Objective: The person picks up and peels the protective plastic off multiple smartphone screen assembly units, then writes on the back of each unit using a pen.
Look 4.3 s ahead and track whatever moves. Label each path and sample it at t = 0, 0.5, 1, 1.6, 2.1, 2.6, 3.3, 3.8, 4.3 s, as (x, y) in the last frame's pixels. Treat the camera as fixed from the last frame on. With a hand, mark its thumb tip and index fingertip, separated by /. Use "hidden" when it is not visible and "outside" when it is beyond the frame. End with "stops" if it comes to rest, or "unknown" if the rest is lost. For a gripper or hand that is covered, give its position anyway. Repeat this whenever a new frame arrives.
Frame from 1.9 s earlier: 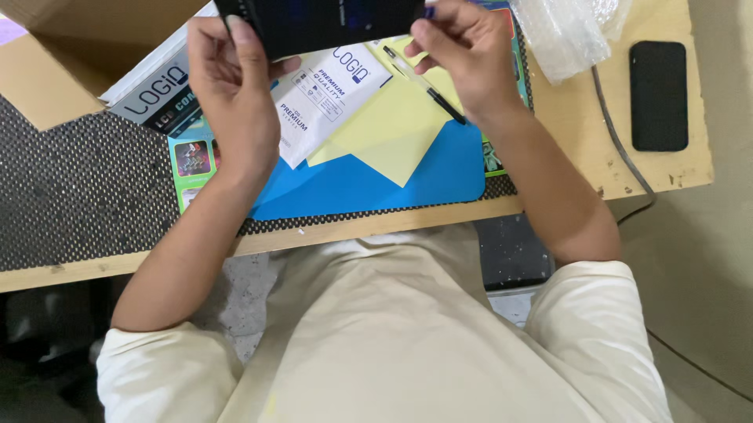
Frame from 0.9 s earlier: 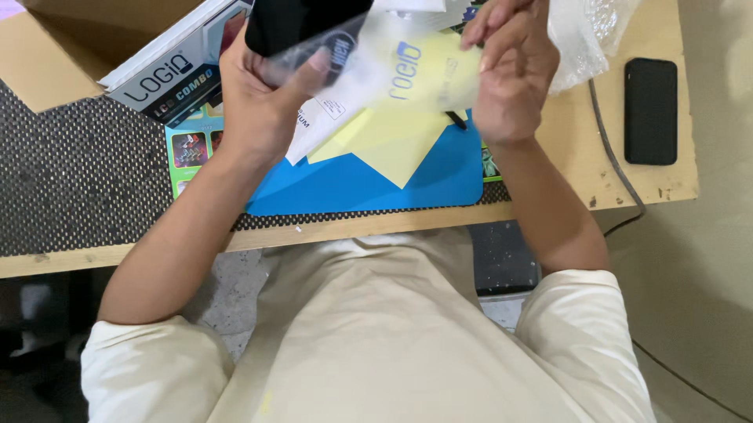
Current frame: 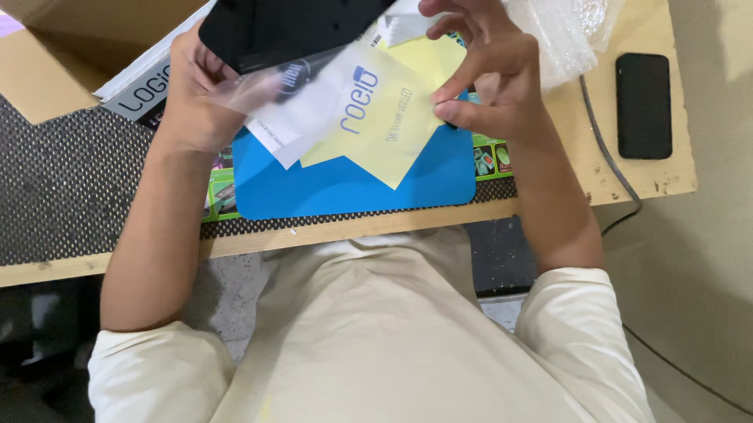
smartphone screen assembly: (300, 21) (248, 12) (363, 87) (367, 75) (316, 38) (337, 45) (345, 37) (358, 43) (396, 56)
clear LOGIQ protective film: (341, 96) (332, 68) (386, 69) (369, 61) (383, 42) (387, 43) (345, 37) (358, 43) (396, 56)
left hand: (285, 86)/(278, 58) (263, 58)/(242, 3) (326, 110)/(332, 102) (288, 64)/(329, 81) (316, 87)/(305, 51) (335, 92)/(324, 60) (325, 77)/(325, 65) (331, 89)/(336, 56) (326, 85)/(356, 83)
right hand: (433, 106)/(438, 107) (428, 62)/(430, 56) (471, 25)/(485, 41) (471, 37)/(475, 9) unknown

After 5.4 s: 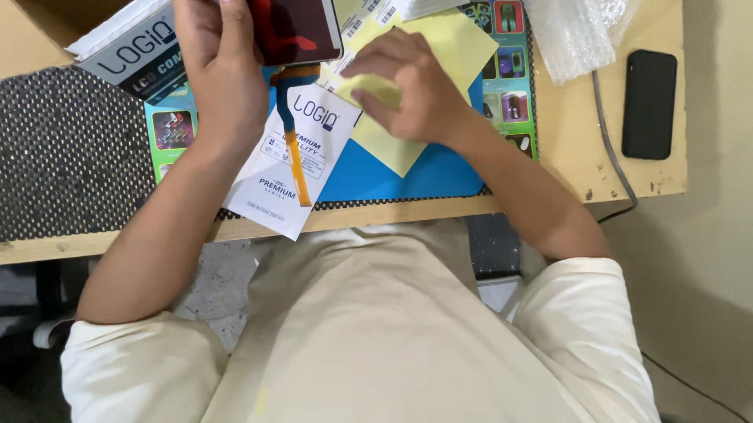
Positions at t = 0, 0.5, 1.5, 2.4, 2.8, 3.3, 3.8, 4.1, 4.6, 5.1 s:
smartphone screen assembly: (294, 18) (296, 24) (310, 9) outside outside outside (388, 7) (353, 51) (331, 36) (342, 39)
black and clear pen: (463, 83) (463, 83) (463, 83) (463, 83) (463, 83) hidden hidden hidden (431, 70) (507, 45)
white barcode sticker: hidden hidden hidden (339, 78) outside (386, 22) (387, 17) (357, 62) (342, 41) (355, 38)
left hand: outside (238, 9)/outside (259, 1)/outside (266, 3)/outside (286, 16)/(300, 6) (331, 42)/(338, 31) (344, 63)/(352, 42) (363, 49)/(337, 35) (325, 25)/(311, 7) (326, 43)/(315, 4)
right hand: (355, 101)/(346, 82) (347, 73)/(374, 64) (343, 69)/(358, 66) (346, 74)/(358, 60) outside (401, 32)/(407, 27) (420, 25)/(415, 13) (403, 46)/(388, 64) (438, 108)/(443, 89) (410, 59)/(438, 49)

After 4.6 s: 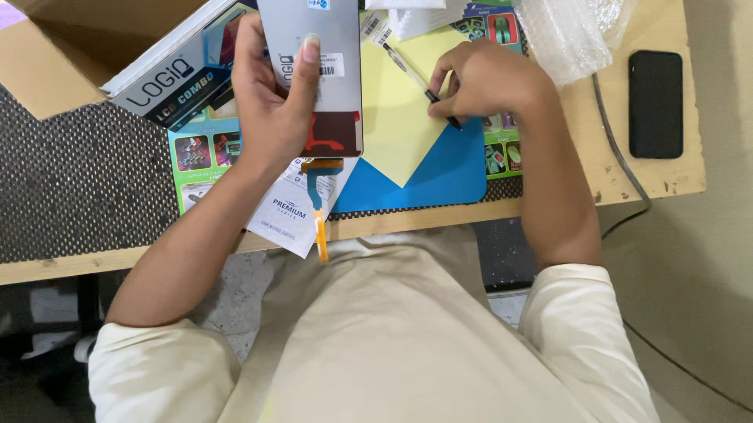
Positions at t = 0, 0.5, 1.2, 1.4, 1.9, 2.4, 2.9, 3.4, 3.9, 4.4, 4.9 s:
smartphone screen assembly: (315, 61) (325, 63) (336, 75) (333, 75) (334, 75) (335, 73) (331, 71) (328, 68) (427, 66) (436, 26) outside
white LOGIQ paper sleeve: (296, 206) (296, 206) (296, 206) (296, 206) (296, 206) (296, 206) (296, 206) (296, 206) (296, 206) (275, 114) (294, 66)
black and clear pen: (421, 85) (469, 57) (438, 101) (432, 100) (430, 100) (425, 99) (416, 101) (389, 77) (397, 78) stops
white barcode sticker: (326, 65) (337, 61) (354, 79) (352, 78) (354, 78) (354, 77) (350, 75) (336, 69) (431, 66) (451, 12) outside
left hand: (309, 52)/(297, 37) (311, 67)/(300, 34) (348, 105)/(325, 84) (346, 105)/(324, 85) (344, 105)/(325, 87) (344, 104)/(326, 88) (340, 101)/(322, 82) (313, 68)/(310, 34) (360, 139)/(289, 116) (315, 148)/(252, 45) (337, 110)/(288, 4)
right hand: (432, 119)/(436, 101) (392, 75)/(416, 65) (387, 67)/(414, 94) (386, 65)/(416, 94) (393, 61)/(416, 95) (396, 57)/(419, 91) (391, 59)/(414, 93) (394, 88)/(409, 67) (452, 13)/(458, 38) outside outside

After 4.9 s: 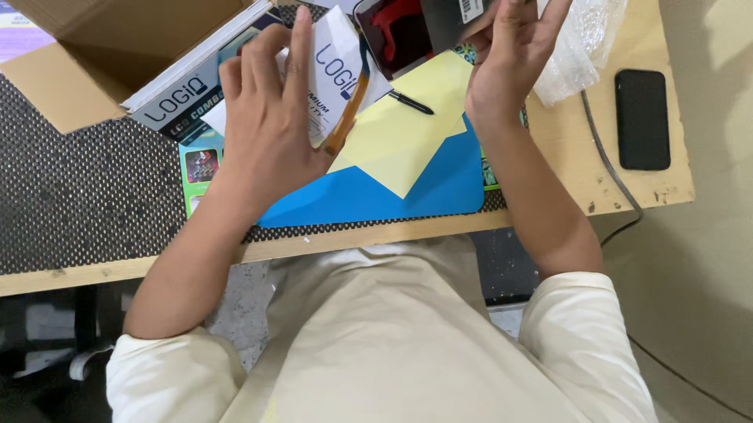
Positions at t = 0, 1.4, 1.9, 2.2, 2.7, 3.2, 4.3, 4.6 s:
white LOGIQ paper sleeve: (312, 82) outside hidden hidden hidden hidden hidden hidden
white LOGIQ paper sleeve: hidden (401, 2) (458, 0) (430, 5) (334, 72) (349, 104) (298, 116) (298, 116)
left hand: (341, 125)/(299, 29) (132, 43)/outside (197, 20)/outside (312, 97)/(281, 9) (362, 108)/(295, 19) (365, 137)/(366, 63) (341, 93)/(351, 74) (364, 144)/(358, 74)
right hand: (512, 9)/outside (430, 22)/outside outside (447, 22)/(467, 3) (414, 108)/(401, 63) (388, 117)/(376, 104) (392, 102)/(382, 74) (394, 109)/(388, 73)

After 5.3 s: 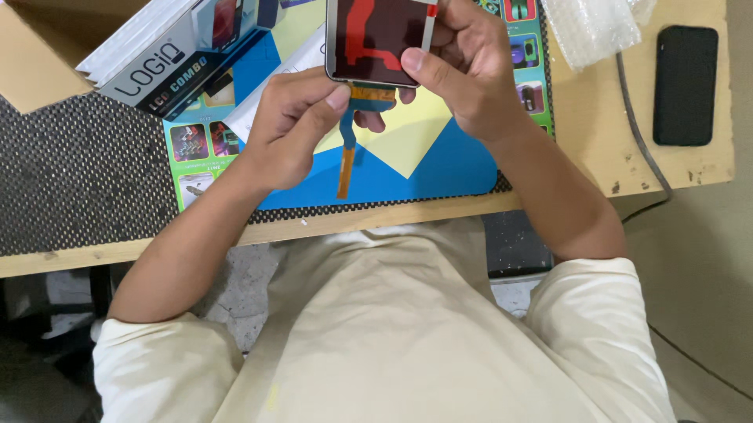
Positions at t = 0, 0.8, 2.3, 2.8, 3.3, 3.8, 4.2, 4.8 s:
smartphone screen assembly: (382, 26) (369, 27) (388, 25) (373, 35) (357, 34) (347, 63) (279, 4) outside
clear LOGIQ protective film: hidden hidden hidden hidden hidden hidden (279, 4) outside
left hand: (345, 98)/(388, 101) (380, 98)/(382, 95) (383, 171)/(377, 154) (378, 165)/(370, 151) (369, 94)/(391, 87) (357, 109)/(338, 82) (156, 19)/(180, 41) (360, 85)/(351, 47)
right hand: (408, 64)/(398, 27) (393, 67)/(380, 29) (427, 19)/(433, 10) (400, 54)/(396, 37) (391, 63)/(370, 54) (392, 65)/(350, 88) (377, 70)/outside outside

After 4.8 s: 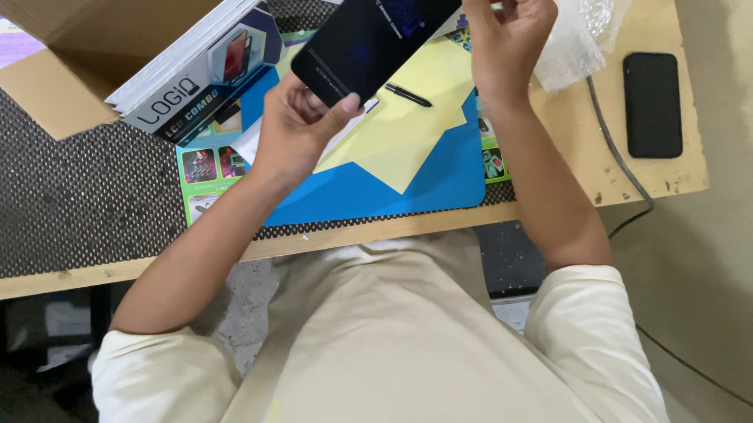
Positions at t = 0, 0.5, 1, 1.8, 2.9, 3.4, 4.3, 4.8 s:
smartphone screen assembly: (376, 35) (290, 34) (332, 40) (267, 21) (367, 79) (351, 52) (363, 47) (352, 53)
clear LOGIQ protective film: (376, 35) (332, 82) (388, 88) (325, 95) (369, 61) (373, 51) (363, 47) (352, 53)
left hand: (357, 109)/(348, 77) (312, 77)/(295, 49) (309, 105)/(293, 89) (272, 82)/(261, 26) (277, 62)/(315, 86) (272, 54)/(284, 94) (306, 77)/(328, 105) (301, 79)/(319, 105)
right hand: outside (406, 138)/(412, 137) (507, 64)/(501, 55) (417, 104)/(426, 100) (480, 24)/outside (491, 31)/outside (354, 135)/(333, 90) (412, 39)/(398, 8)

